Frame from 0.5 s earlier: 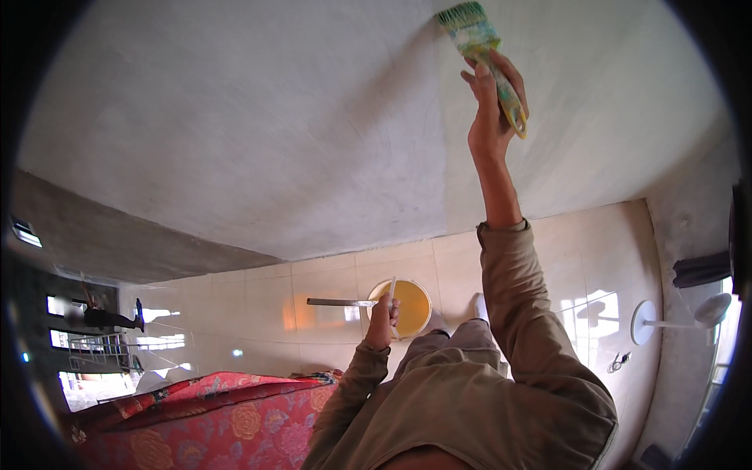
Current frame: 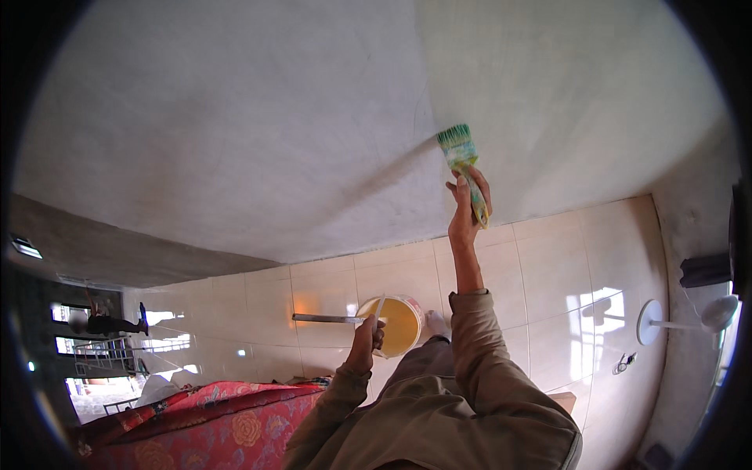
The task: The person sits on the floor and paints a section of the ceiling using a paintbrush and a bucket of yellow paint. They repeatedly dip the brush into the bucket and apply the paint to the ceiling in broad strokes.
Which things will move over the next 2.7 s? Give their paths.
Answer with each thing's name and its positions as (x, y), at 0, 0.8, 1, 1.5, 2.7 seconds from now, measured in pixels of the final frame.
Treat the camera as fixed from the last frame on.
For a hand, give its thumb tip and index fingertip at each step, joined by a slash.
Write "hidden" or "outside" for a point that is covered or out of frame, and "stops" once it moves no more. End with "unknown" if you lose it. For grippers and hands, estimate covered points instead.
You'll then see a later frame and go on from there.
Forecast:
green-stained paintbrush: (464, 168) (479, 288) (447, 296) hidden (447, 286)
bucket of yellow paint: (389, 325) (397, 315) (397, 314) (397, 320) (398, 311)
flat metal stirring stick: (328, 318) (335, 301) (334, 295) (330, 294) (328, 292)
left hand: (371, 314)/(383, 326) (382, 292)/(399, 305) (382, 282)/(404, 299) (383, 275)/(410, 298) (379, 268)/(406, 288)
right hand: (463, 181)/(470, 167) (487, 288)/(487, 279) (447, 298)/(450, 289) (426, 306)/(425, 299) (450, 284)/(449, 280)

